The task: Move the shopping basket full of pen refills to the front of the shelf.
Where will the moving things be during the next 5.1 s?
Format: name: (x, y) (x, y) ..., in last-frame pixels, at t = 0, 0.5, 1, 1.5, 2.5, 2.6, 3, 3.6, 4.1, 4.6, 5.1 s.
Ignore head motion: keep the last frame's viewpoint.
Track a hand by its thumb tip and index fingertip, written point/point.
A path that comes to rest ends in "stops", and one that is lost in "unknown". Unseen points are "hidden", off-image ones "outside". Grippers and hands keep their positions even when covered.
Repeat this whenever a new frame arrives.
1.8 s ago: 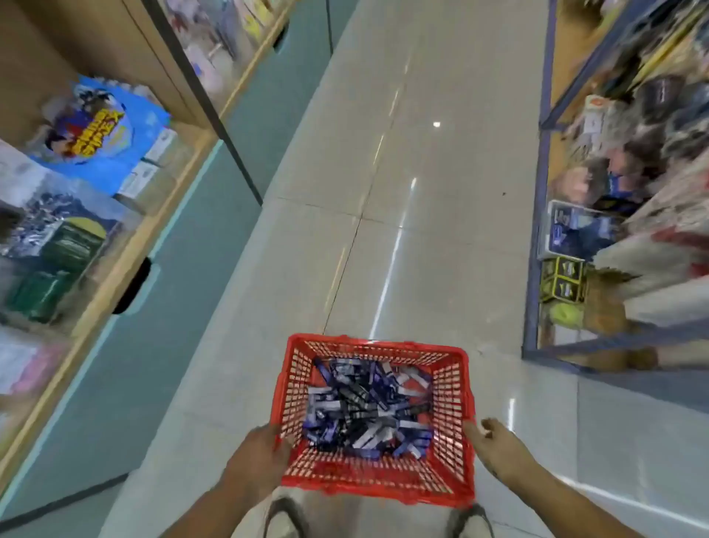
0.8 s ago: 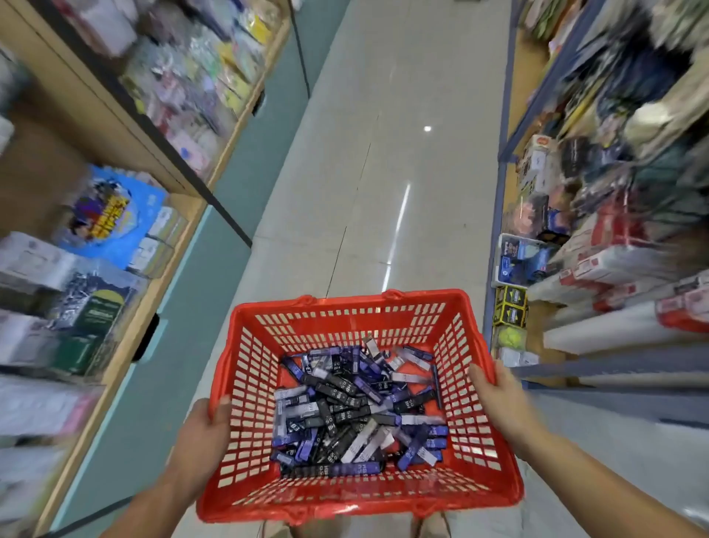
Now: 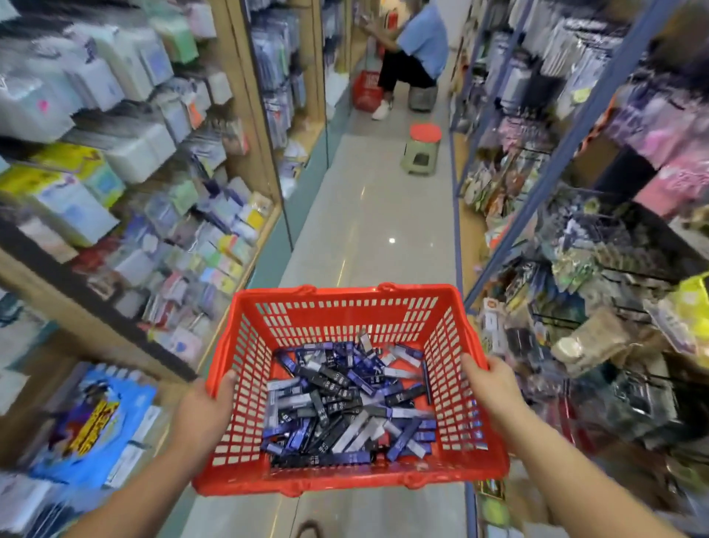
red shopping basket of refills: (350, 390) (409, 249) (409, 159) (413, 97) (394, 52) (393, 48) (395, 43) (377, 31) (373, 35) (375, 65) (369, 116)
left hand: (233, 369)/(229, 393) (319, 230)/(308, 245) (344, 141)/(338, 158) (362, 79)/(357, 97) (355, 46)/(352, 57) (356, 42)/(353, 52) (362, 34)/(358, 44) (348, 31)/(347, 41) (349, 36)/(348, 44) (358, 66)/(362, 74) (358, 121)/(362, 126)
right hand: (463, 359)/(462, 370) (484, 224)/(485, 236) (470, 141)/(468, 151) (460, 82)/(461, 93) (424, 38)/(425, 42) (423, 35)/(424, 39) (421, 33)/(422, 39) (396, 14)/(397, 18) (385, 21)/(389, 23) (380, 53)/(383, 56) (369, 103)/(372, 106)

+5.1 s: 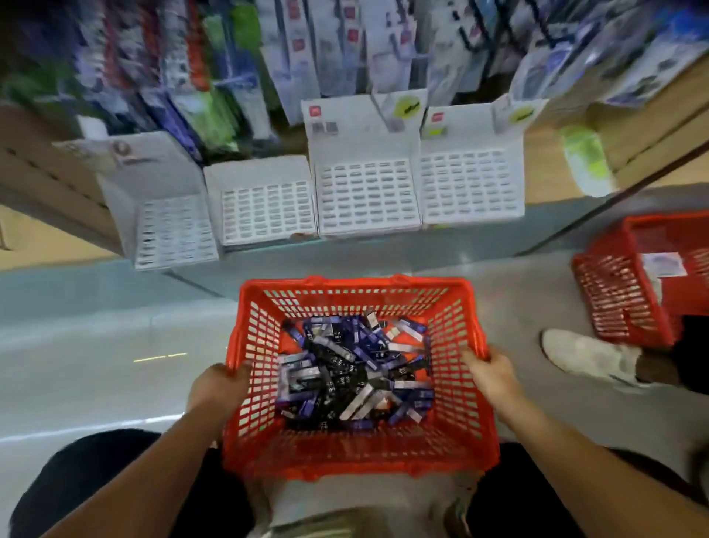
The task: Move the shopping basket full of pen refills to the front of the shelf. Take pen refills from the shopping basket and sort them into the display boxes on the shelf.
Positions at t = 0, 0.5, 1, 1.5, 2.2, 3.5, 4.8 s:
red shopping basket of refills: (359, 377) (342, 367) (345, 360) stops
bunch of black and blue refill cases: hidden hidden hidden hidden hidden (321, 338) (323, 247)
bunch of black and blue refill cases: hidden hidden hidden hidden hidden (377, 329) (402, 255)
left hand: (247, 360)/(237, 382) (260, 366)/(250, 373) (291, 370)/(283, 344) (327, 347)/(325, 338) (314, 364)/(315, 333) (332, 343)/(323, 331) (357, 238)/(345, 234)
right hand: (457, 349)/(463, 362) (416, 342)/(426, 347) (406, 357)/(426, 341) (361, 329)/(368, 321) (324, 371)/(342, 319) (360, 330)/(366, 328) (368, 243)/(373, 243)

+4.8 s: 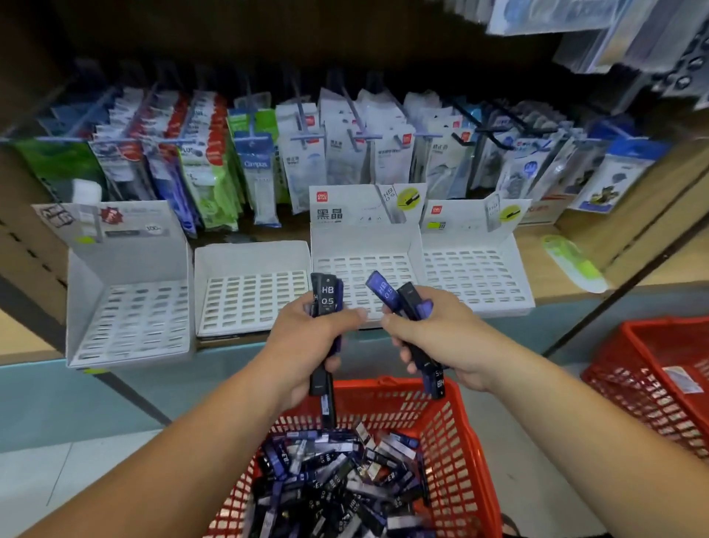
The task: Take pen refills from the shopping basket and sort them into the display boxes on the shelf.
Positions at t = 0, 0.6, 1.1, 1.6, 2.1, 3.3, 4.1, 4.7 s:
bunch of black and blue refill cases: (326, 327) (335, 298) (378, 312) (423, 321) (417, 286) (395, 278) stops
bunch of black and blue refill cases: (422, 333) (427, 301) (455, 303) (518, 311) (557, 315) (451, 234) (463, 231) (447, 237)
blue refill case: (383, 291) (372, 275) (416, 301) (476, 299) (515, 293) (430, 244) (437, 239) (431, 244)
black refill case: (328, 403) (348, 361) (373, 383) (405, 413) (390, 363) (388, 338) (393, 338) (395, 339)
left hand: (367, 315)/(352, 312) (368, 283)/(361, 277) (409, 305)/(402, 299) (457, 326)/(449, 322) (444, 293)/(429, 294) (428, 273)/(411, 276) stops
right hand: (382, 319)/(386, 321) (397, 278)/(393, 280) (418, 288)/(417, 278) (484, 287)/(489, 274) (525, 287)/(534, 280) (435, 242)/(436, 231) (445, 239)/(445, 229) (434, 245)/(433, 230)

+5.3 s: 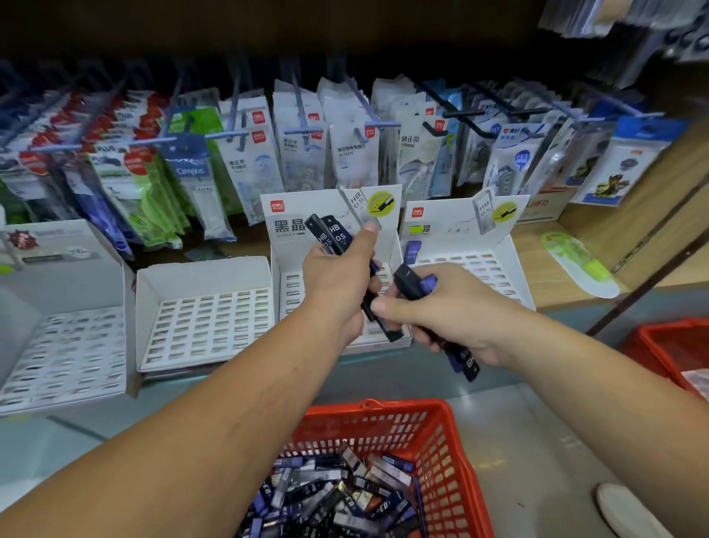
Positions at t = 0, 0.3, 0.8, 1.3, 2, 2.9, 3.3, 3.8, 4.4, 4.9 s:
bunch of black and blue refill cases: (345, 253) (351, 254) (365, 274) (359, 270) (369, 261) (346, 288) (350, 285) (348, 285) (368, 290) (390, 297)
bunch of black and blue refill cases: (432, 314) (434, 330) (448, 304) (431, 254) (423, 247) (417, 210) (408, 225) (404, 239) (432, 268) (461, 266)
black refill case: (385, 319) (385, 315) (400, 268) (383, 295) hidden (382, 240) (384, 250) stops
black refill case: hidden hidden hidden hidden hidden hidden hidden hidden (373, 265) (403, 271)
left hand: (374, 223)/(364, 243) (382, 227)/(367, 246) (400, 263)/(388, 271) (392, 268)/(382, 272) (395, 271)/(383, 262) (378, 276)/(363, 280) (376, 288)/(367, 283) (375, 283)/(367, 281) (408, 297)/(393, 289) (420, 306)/(401, 302)
right hand: (374, 306)/(389, 308) (385, 325)/(391, 322) (405, 295)/(415, 296) (387, 244)/(388, 244) (389, 228)/(396, 233) (391, 221)/(395, 213) (389, 240)/(389, 230) (388, 251)/(385, 240) (386, 260)/(391, 259) (416, 242)/(417, 251)

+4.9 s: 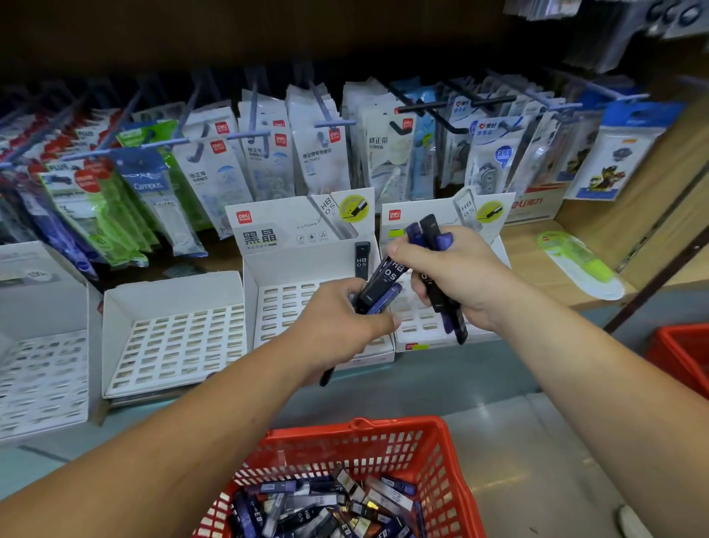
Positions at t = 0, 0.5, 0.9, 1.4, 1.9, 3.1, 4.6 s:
bunch of black and blue refill cases: (366, 308) (349, 296) (352, 296) (367, 292) (353, 277) (321, 292) (366, 295)
bunch of black and blue refill cases: (439, 272) (480, 233) (433, 231) (453, 228) (457, 234) (392, 238) (444, 234)
black refill case: (378, 280) (413, 246) (399, 259) (418, 248) (396, 239) (365, 264) (363, 259)
black refill case: (385, 280) (426, 246) (409, 259) (430, 250) (407, 252) hidden (416, 256)
left hand: (399, 317)/(377, 313) (369, 292)/(366, 301) (371, 294)/(372, 299) (383, 291)/(386, 296) (380, 263)/(380, 265) (342, 284)/(346, 288) (387, 295)/(392, 284)
right hand: (388, 248)/(391, 258) (437, 222)/(442, 217) (406, 242)/(415, 232) (426, 239)/(434, 227) (414, 223)/(419, 212) (374, 243)/(377, 241) (420, 244)/(424, 238)

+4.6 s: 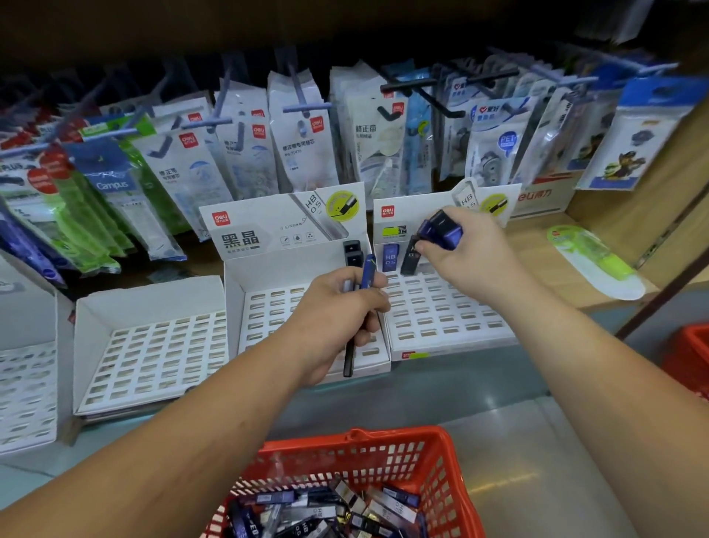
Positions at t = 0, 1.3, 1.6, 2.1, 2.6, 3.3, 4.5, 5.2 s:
bunch of black and blue refill cases: (358, 300) (359, 302) (380, 303) (376, 305) (352, 310) (294, 283) (272, 322) (272, 315)
bunch of black and blue refill cases: (443, 231) (461, 245) (452, 228) (449, 234) (475, 241) (372, 255) (350, 231) (349, 241)
blue refill case: hidden hidden hidden hidden (406, 261) (351, 293) (324, 259) (330, 262)
black refill case: hidden hidden (436, 257) (427, 251) (400, 286) hidden (304, 297) (306, 291)
left hand: (380, 299)/(387, 287) (390, 297)/(381, 297) (426, 295)/(416, 298) (416, 289)/(405, 289) (381, 283)/(382, 282) (325, 271)/(326, 273) (300, 308)/(298, 306) (300, 311)/(299, 301)
right hand: (417, 242)/(421, 235) (421, 209)/(433, 219) (426, 189)/(430, 208) (431, 184)/(423, 211) (448, 209)/(455, 223) (338, 279)/(345, 269) (331, 246)/(330, 233) (337, 251)/(330, 236)

